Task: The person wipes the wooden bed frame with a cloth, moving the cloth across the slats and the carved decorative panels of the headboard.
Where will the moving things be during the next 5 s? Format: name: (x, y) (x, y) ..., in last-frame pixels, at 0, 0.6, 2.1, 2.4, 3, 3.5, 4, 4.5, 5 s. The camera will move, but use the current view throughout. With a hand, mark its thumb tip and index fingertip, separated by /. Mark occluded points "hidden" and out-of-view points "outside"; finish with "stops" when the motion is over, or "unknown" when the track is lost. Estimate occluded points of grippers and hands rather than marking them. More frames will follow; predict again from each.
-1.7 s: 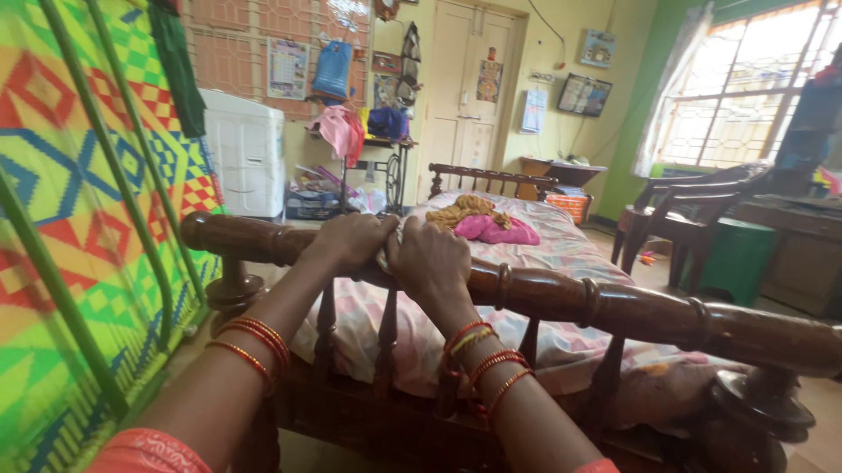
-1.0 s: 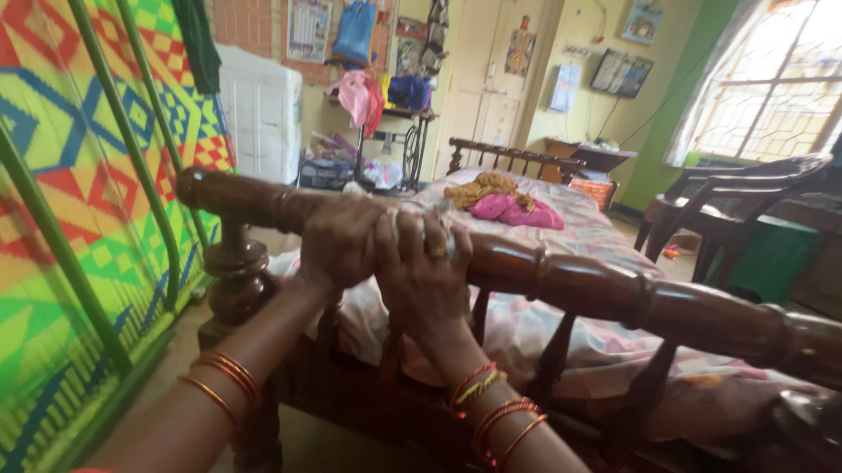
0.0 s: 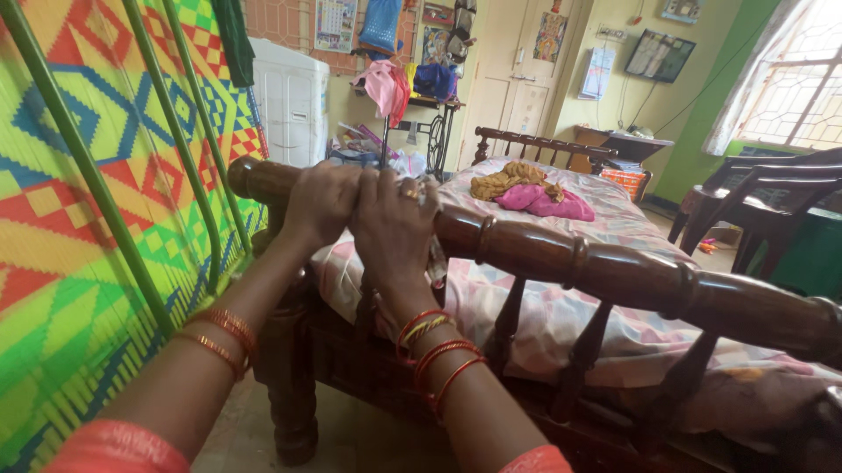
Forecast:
white floral cloth: (414, 210) (378, 330) (268, 196) (272, 233) (266, 334) (373, 403) (397, 452) (461, 380) (469, 280)
left hand: (359, 178)/(364, 182) (363, 324)/(371, 280) (277, 230)/(261, 202) (292, 247)/(286, 222) (268, 344)/(282, 344) (360, 341)/(347, 306) (416, 406)/(426, 369) (455, 421)/(436, 364) (451, 302)/(456, 253)
right hand: (367, 198)/(376, 172) (344, 369)/(342, 331) (256, 252)/(242, 235) (260, 274)/(256, 242) (285, 369)/(268, 359) (377, 356)/(394, 311) (425, 434)/(414, 413) (481, 376)/(464, 367) (473, 277)/(498, 277)

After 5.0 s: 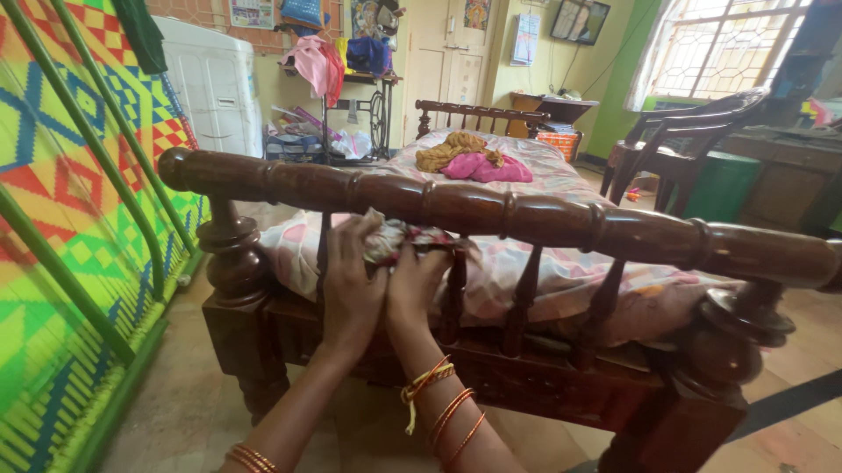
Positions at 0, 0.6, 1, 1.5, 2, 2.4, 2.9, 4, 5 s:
white floral cloth: (401, 242) (388, 248) (390, 253) (380, 297) (389, 280) (376, 290) (394, 365) (451, 347) (470, 360)
left hand: (384, 262)/(378, 214) (378, 262)/(368, 232) (375, 250)/(378, 229) (366, 325)/(370, 274) (378, 312)/(378, 268) (367, 311)/(368, 277) (383, 401)/(388, 357) (431, 370)/(437, 334) (458, 390)/(458, 347)
right hand: (408, 240)/(432, 237) (421, 230)/(407, 229) (415, 236)/(426, 232) (377, 305)/(403, 263) (401, 308)/(420, 257) (385, 309)/(409, 261) (406, 388)/(402, 344) (459, 370)/(470, 337) (488, 383)/(496, 333)

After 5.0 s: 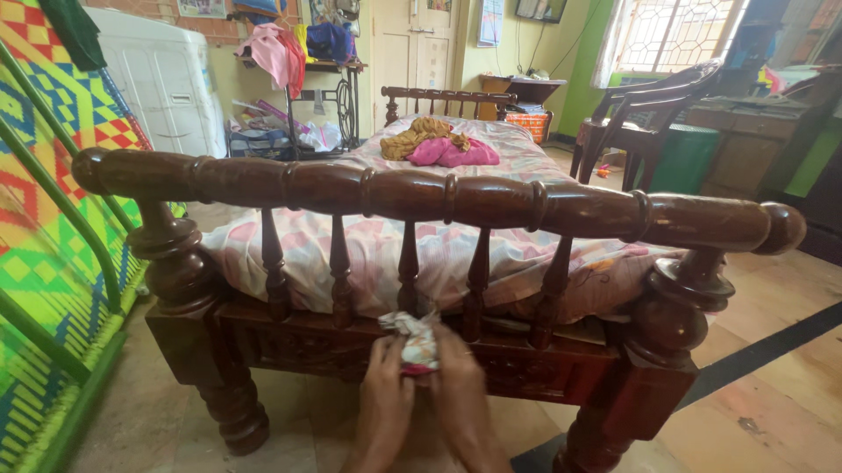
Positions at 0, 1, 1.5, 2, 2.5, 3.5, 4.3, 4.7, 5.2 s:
white floral cloth: (414, 343) (458, 329) (464, 274) (452, 320) (457, 255) (529, 303) (534, 333) (527, 274) (521, 249)
left hand: (404, 373)/(403, 331) (444, 353)/(449, 318) (448, 295)/(453, 262) (435, 335)/(437, 314) (450, 286)/(442, 251) (500, 325)/(518, 286) (491, 349)/(502, 314) (491, 294)/(489, 272) (503, 274)/(500, 265)
right hand: (432, 363)/(437, 315) (472, 350)/(484, 309) (486, 294)/(495, 265) (484, 340)/(480, 317) (472, 279)/(490, 243) (538, 314)/(561, 288) (528, 364)/(536, 324) (545, 296)/(564, 266) (515, 257)/(540, 245)

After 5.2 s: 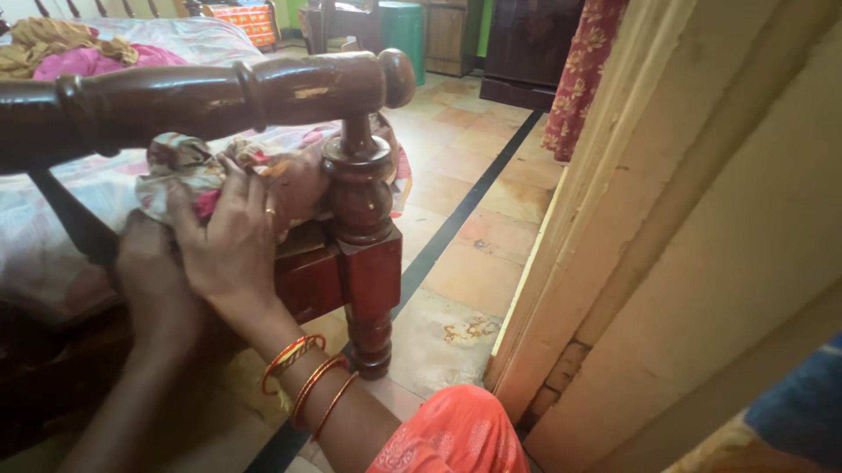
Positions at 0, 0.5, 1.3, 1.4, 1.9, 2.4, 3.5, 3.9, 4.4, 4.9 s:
white floral cloth: (195, 177) (229, 271) (301, 266) (299, 269) (297, 272) (289, 280) (218, 299) (231, 297) (364, 244) (288, 307)
left hand: (185, 217)/(178, 206) (239, 305)/(231, 285) outside outside outside/(548, 446) (508, 461)/(525, 422) (195, 373)/(180, 316) (207, 355)/(201, 291) (367, 281)/(371, 237) (281, 342)/(282, 302)
right hand: (175, 190)/(227, 165) (229, 290)/(264, 247) (311, 284)/(307, 252) (316, 276)/(309, 253) (311, 282)/(304, 261) (306, 286)/(296, 254) (204, 319)/(201, 297) (215, 331)/(204, 297) (381, 272)/(369, 246) (294, 337)/(278, 312)

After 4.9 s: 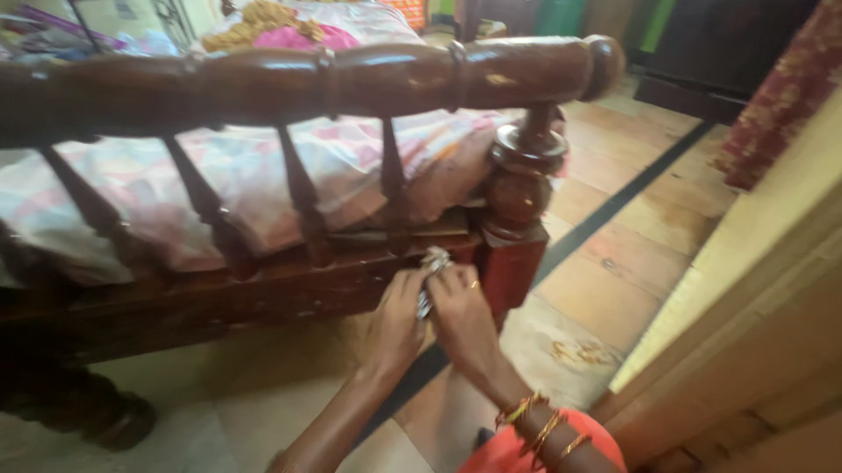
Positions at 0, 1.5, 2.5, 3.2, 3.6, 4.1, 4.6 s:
white floral cloth: (433, 277) (456, 268) (242, 316) (54, 305) (88, 304) outside (171, 277)
left hand: (420, 309)/(429, 272) (442, 299)/(449, 264) (229, 350)/(204, 332) (46, 338)/(4, 318) (83, 332)/(58, 310) outside (183, 338)/(174, 320)
right hand: (433, 307)/(425, 280) (465, 296)/(452, 269) (239, 358)/(215, 335) (94, 322)/(48, 310) (137, 332)/(79, 310) outside (206, 309)/(172, 290)

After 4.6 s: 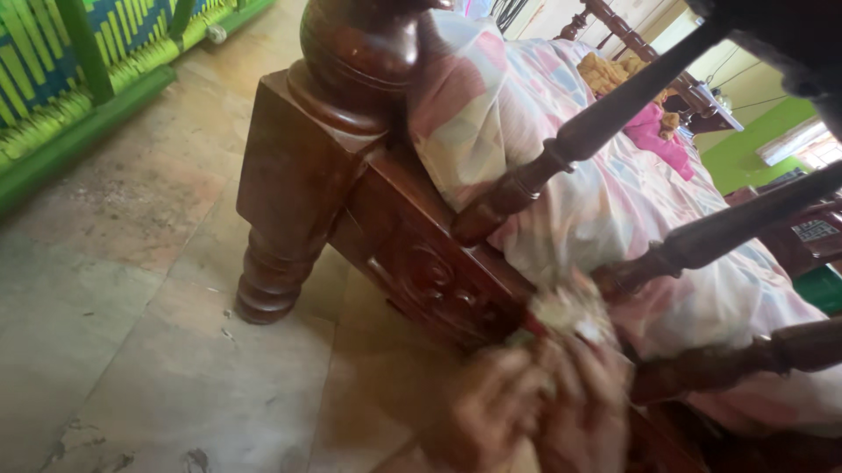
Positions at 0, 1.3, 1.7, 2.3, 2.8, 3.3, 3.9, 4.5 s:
white floral cloth: (566, 318) (632, 373) (627, 394) (387, 187) (377, 182) (352, 223) (550, 314) (572, 331)
left hand: (536, 403)/(540, 371) (606, 466)/(606, 430) outside/(659, 464) (386, 304)/(360, 247) (391, 283)/(370, 232) (405, 320)/(390, 272) (520, 445)/(529, 361) (553, 415)/(527, 338)
right hand: (533, 361)/(544, 324) (562, 387)/(575, 349) (588, 418)/(587, 381) (352, 267)/(355, 208) (360, 251)/(354, 208) (348, 299)/(339, 251) (499, 361)/(516, 319) (509, 372)/(538, 329)

